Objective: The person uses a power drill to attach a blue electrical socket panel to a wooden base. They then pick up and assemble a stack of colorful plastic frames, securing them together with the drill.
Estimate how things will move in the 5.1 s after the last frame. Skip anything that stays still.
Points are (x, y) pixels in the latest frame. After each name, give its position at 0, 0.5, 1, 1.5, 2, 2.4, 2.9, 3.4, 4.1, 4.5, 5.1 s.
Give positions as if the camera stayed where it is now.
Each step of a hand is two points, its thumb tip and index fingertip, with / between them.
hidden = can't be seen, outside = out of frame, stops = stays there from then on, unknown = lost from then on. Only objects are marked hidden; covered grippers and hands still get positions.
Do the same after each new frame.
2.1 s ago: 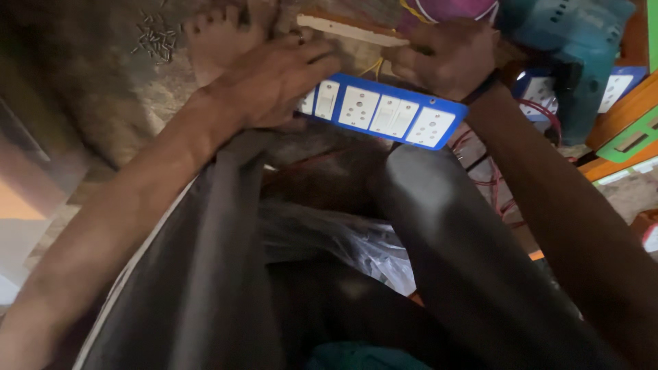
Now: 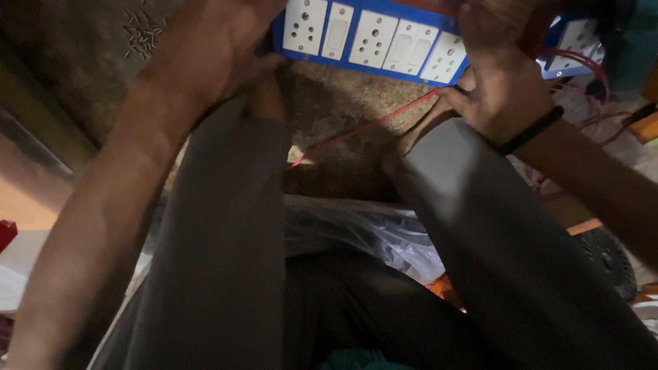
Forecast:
blue socket panel: (375, 39) (367, 58) (415, 81) (415, 81) (415, 81) (415, 81) (415, 81) (400, 91) (398, 97) (403, 96) (403, 97)
wooden base box: (422, 4) (368, 13) (408, 26) (408, 26) (408, 26) (408, 26) (408, 26) (410, 52) (408, 60) (413, 60) (414, 61)
left hand: (291, 34)/outside (226, 72)/outside (142, 79)/(133, 50) (146, 93)/(151, 82) (239, 105)/(248, 85) (261, 65)/(282, 65) (303, 72)/(291, 56) (320, 107)/(340, 28) (318, 110)/(337, 29) (320, 111)/(331, 25) (329, 111)/(341, 29)
right hand: (442, 92)/(465, 10) (433, 95)/(452, 13) (292, 135)/(262, 97) (230, 123)/(212, 91) (261, 113)/(254, 101) (289, 104)/(278, 82) (464, 49)/(473, 25) (493, 95)/(490, 88) (478, 100)/(483, 91) (476, 105)/(482, 100) (478, 94)/(483, 92)

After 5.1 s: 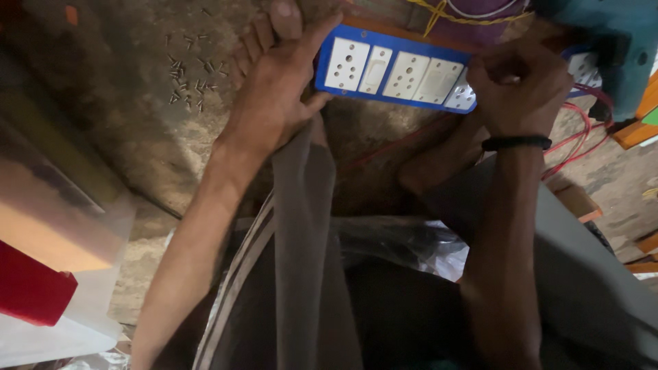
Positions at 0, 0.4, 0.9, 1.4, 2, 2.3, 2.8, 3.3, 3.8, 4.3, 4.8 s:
blue socket panel: (405, 74) (400, 70) (402, 63) (402, 63) (413, 70) (412, 69) (409, 76) (425, 63) stops
wooden base box: (413, 35) (407, 32) (408, 27) (408, 27) (421, 35) (422, 33) (419, 39) (435, 25) stops
left hand: (332, 96)/(335, 14) (327, 93)/(327, 13) (325, 44)/(351, 40) (337, 72)/(351, 55) (324, 98)/(335, 10) (326, 95)/(335, 8) (325, 98)/(331, 8) (317, 49)/(332, 24) (337, 108)/(361, 70) (360, 124)/(382, 99) (371, 99)/(380, 96)
right hand: (483, 61)/(489, 58) (484, 60)/(491, 56) (406, 71)/(422, 54) (375, 91)/(378, 72) (347, 103)/(354, 92) (344, 106)/(347, 95) (350, 98)/(358, 94) (361, 92)/(371, 89) (358, 117)/(357, 95) (382, 132)/(378, 118) (481, 109)/(478, 104)

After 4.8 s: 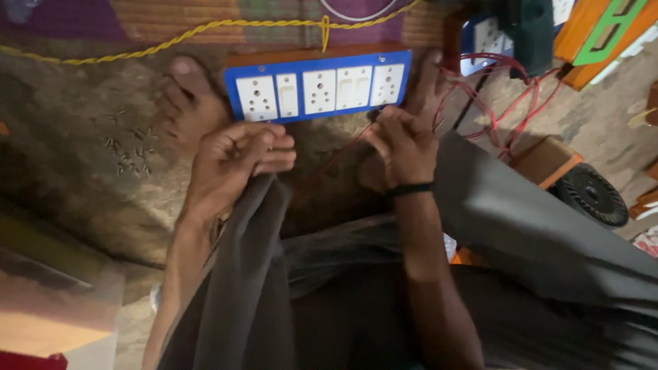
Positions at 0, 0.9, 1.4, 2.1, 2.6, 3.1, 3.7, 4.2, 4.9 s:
blue socket panel: (320, 88) (320, 88) (320, 88) (321, 76) (317, 70) (318, 78) (318, 79) (312, 81) (315, 70)
wooden base box: (318, 56) (318, 56) (318, 56) (317, 40) (313, 35) (315, 45) (317, 43) (313, 46) (314, 33)
teal power drill: (526, 23) (526, 23) (526, 23) (526, 23) outside outside outside outside (595, 58)
left hand: (270, 136)/(282, 129) (242, 130)/(253, 125) (252, 81)/(260, 73) (257, 59)/(253, 44) (249, 59)/(251, 46) (240, 64)/(255, 46) (234, 67)/(241, 47) (237, 75)/(238, 63) (242, 107)/(236, 27)
right hand: (388, 115)/(387, 109) (381, 108)/(383, 108) (384, 107)/(392, 107) (493, 36)/(488, 51) outside outside (574, 31)/outside (585, 37)/outside (656, 161)/(642, 131)

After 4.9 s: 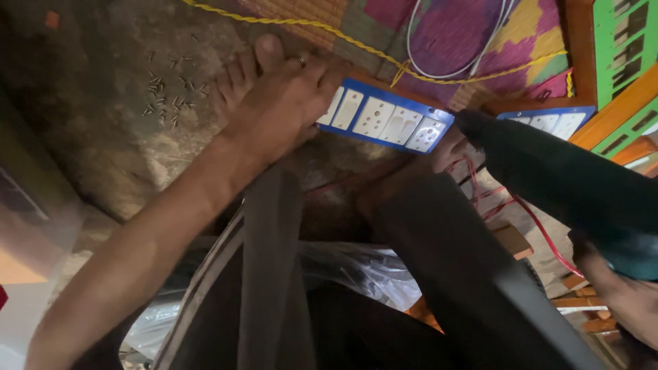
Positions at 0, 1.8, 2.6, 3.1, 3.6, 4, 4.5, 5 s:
blue socket panel: (374, 115) (372, 110) (369, 114) (367, 113) (377, 108) (385, 108) (399, 80) (402, 82)
wooden base box: (387, 87) (384, 80) (380, 86) (376, 85) (388, 81) (393, 80) (406, 48) (409, 49)
teal power drill: (571, 187) (554, 191) (529, 196) (520, 184) (530, 171) (578, 190) (598, 186) (559, 194)
left hand: (309, 121)/(343, 61) (309, 121)/(341, 58) (302, 128)/(330, 68) (311, 98)/(336, 67) (326, 122)/(353, 66) (327, 123)/(356, 62) (341, 107)/(361, 37) (344, 109)/(361, 39)
right hand: (592, 281)/(586, 254) (573, 246)/(580, 225) (542, 269)/(553, 217) (531, 242)/(556, 194) (549, 217)/(576, 165) (573, 241)/(584, 201) (574, 244)/(588, 215) (563, 241)/(583, 200)

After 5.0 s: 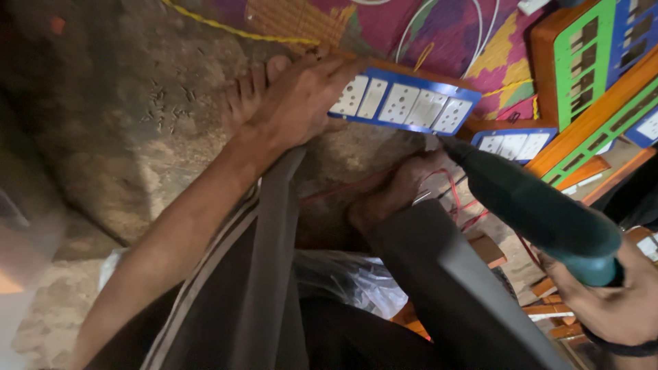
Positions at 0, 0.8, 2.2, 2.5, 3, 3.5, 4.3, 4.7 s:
blue socket panel: (399, 101) (398, 103) (389, 115) (423, 109) (430, 112) (426, 115) (420, 112) (419, 109)
wooden base box: (407, 71) (407, 74) (397, 86) (426, 79) (435, 85) (431, 87) (425, 85) (425, 82)
teal power drill: (543, 212) (534, 214) (490, 203) (484, 221) (470, 208) (460, 207) (419, 225) (409, 223)
left hand: (342, 124)/(362, 59) (341, 126)/(361, 58) (340, 133)/(358, 76) (356, 132)/(371, 75) (336, 108)/(358, 67) (342, 108)/(363, 77) (341, 110)/(357, 76) (349, 114)/(348, 69)
right hand: (547, 256)/(565, 218) (541, 261)/(560, 217) (516, 253)/(527, 188) (517, 262)/(523, 198) (512, 256)/(512, 194) (505, 255)/(500, 193) (446, 251)/(448, 198) (433, 272)/(435, 201)

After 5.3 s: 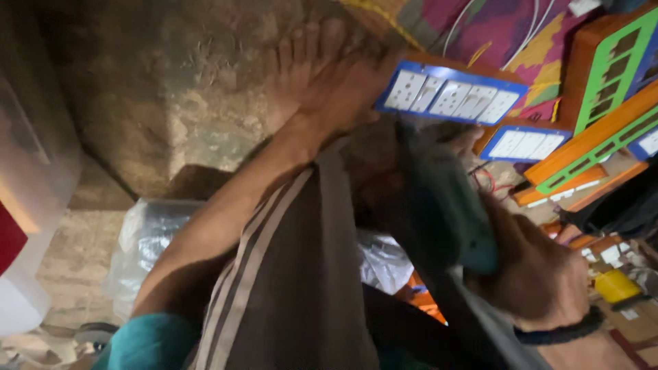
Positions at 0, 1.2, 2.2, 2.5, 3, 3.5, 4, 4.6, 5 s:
blue socket panel: (450, 96) (422, 107) (418, 106) (419, 103) (422, 104) (427, 103) (415, 108) (405, 113) (400, 107)
wooden base box: (461, 69) (447, 83) (438, 79) (439, 76) (437, 77) (437, 78) (430, 82) (426, 86) (422, 81)
teal power drill: (444, 203) (522, 151) (523, 146) (529, 143) (517, 143) (466, 173) (474, 152) (480, 146) (477, 137)
left hand: (375, 94)/(377, 33) (371, 117)/(395, 57) (366, 115)/(393, 62) (370, 111)/(385, 67) (370, 114)/(384, 67) (367, 108)/(386, 65) (360, 103)/(380, 63) (362, 83)/(367, 71) (358, 74)/(349, 65)
right hand: (465, 262)/(482, 191) (529, 211)/(528, 201) (524, 205)/(528, 196) (527, 204)/(531, 192) (532, 205)/(532, 189) (496, 220)/(503, 180) (503, 207)/(515, 182) (494, 199)/(520, 178) (487, 194)/(516, 181)

